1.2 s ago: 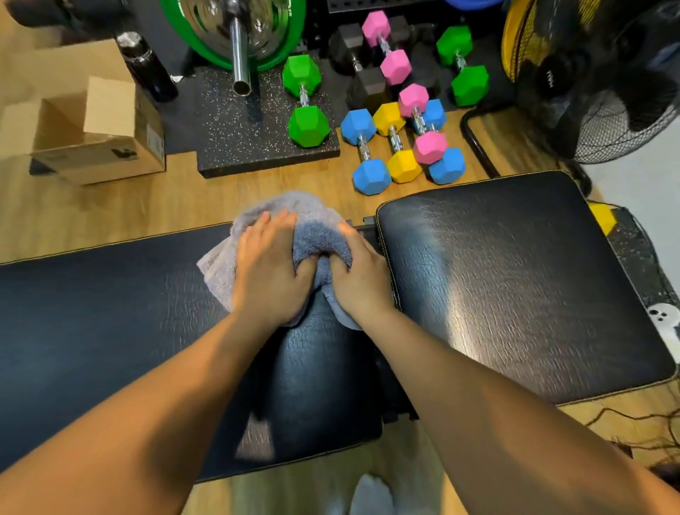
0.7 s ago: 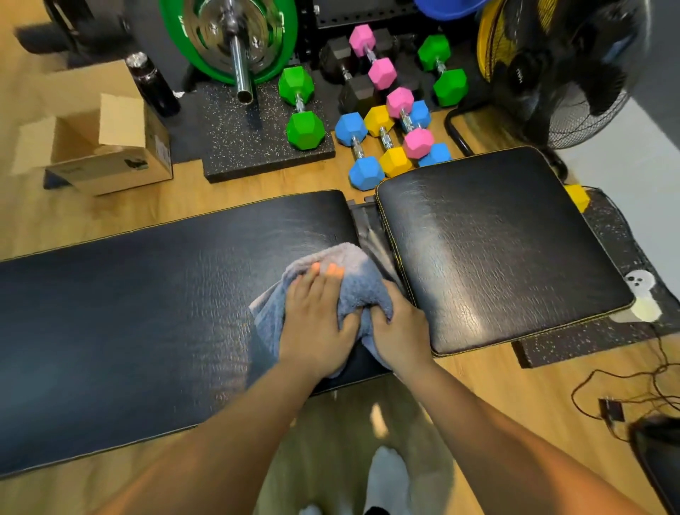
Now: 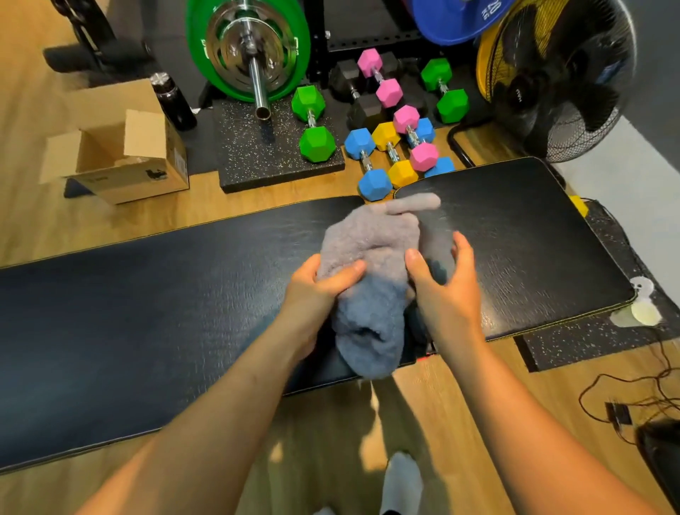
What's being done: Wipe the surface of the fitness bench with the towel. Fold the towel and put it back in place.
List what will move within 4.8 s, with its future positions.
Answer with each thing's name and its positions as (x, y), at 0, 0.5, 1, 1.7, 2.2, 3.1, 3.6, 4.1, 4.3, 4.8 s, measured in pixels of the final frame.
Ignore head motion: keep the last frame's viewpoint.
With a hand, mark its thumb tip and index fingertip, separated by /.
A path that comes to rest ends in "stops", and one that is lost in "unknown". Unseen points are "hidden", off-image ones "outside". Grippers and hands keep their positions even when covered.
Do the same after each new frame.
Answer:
gray towel: (370, 278) (311, 306) (300, 295) (241, 207) (245, 200) (252, 283) (241, 319) (271, 295) (283, 276) (264, 315)
left hand: (366, 265)/(357, 262) (271, 283)/(307, 280) (234, 270)/(244, 270) (98, 200)/(100, 139) (17, 191)/(35, 177) (112, 242)/(116, 232) (115, 318)/(118, 316) (191, 299)/(189, 287) (233, 293)/(240, 287) (245, 324)/(243, 309)
right hand: (407, 252)/(437, 236) (302, 285)/(306, 283) (331, 253)/(347, 230) (346, 191)/(362, 194) (364, 127)/(346, 101) (350, 223)/(345, 208) (336, 287)/(348, 281) (337, 274)/(338, 266) (319, 241)/(333, 225) (283, 300)/(300, 272)

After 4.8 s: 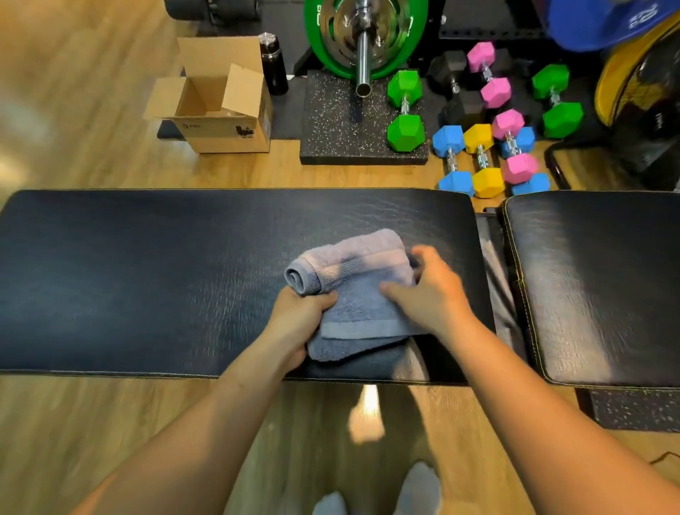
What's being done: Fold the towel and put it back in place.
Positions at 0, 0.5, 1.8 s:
gray towel: (356, 295) (424, 340) outside
left hand: (336, 299)/(335, 283) (403, 332)/(401, 326) outside
right hand: (382, 285)/(400, 261) (445, 344)/(465, 334) outside

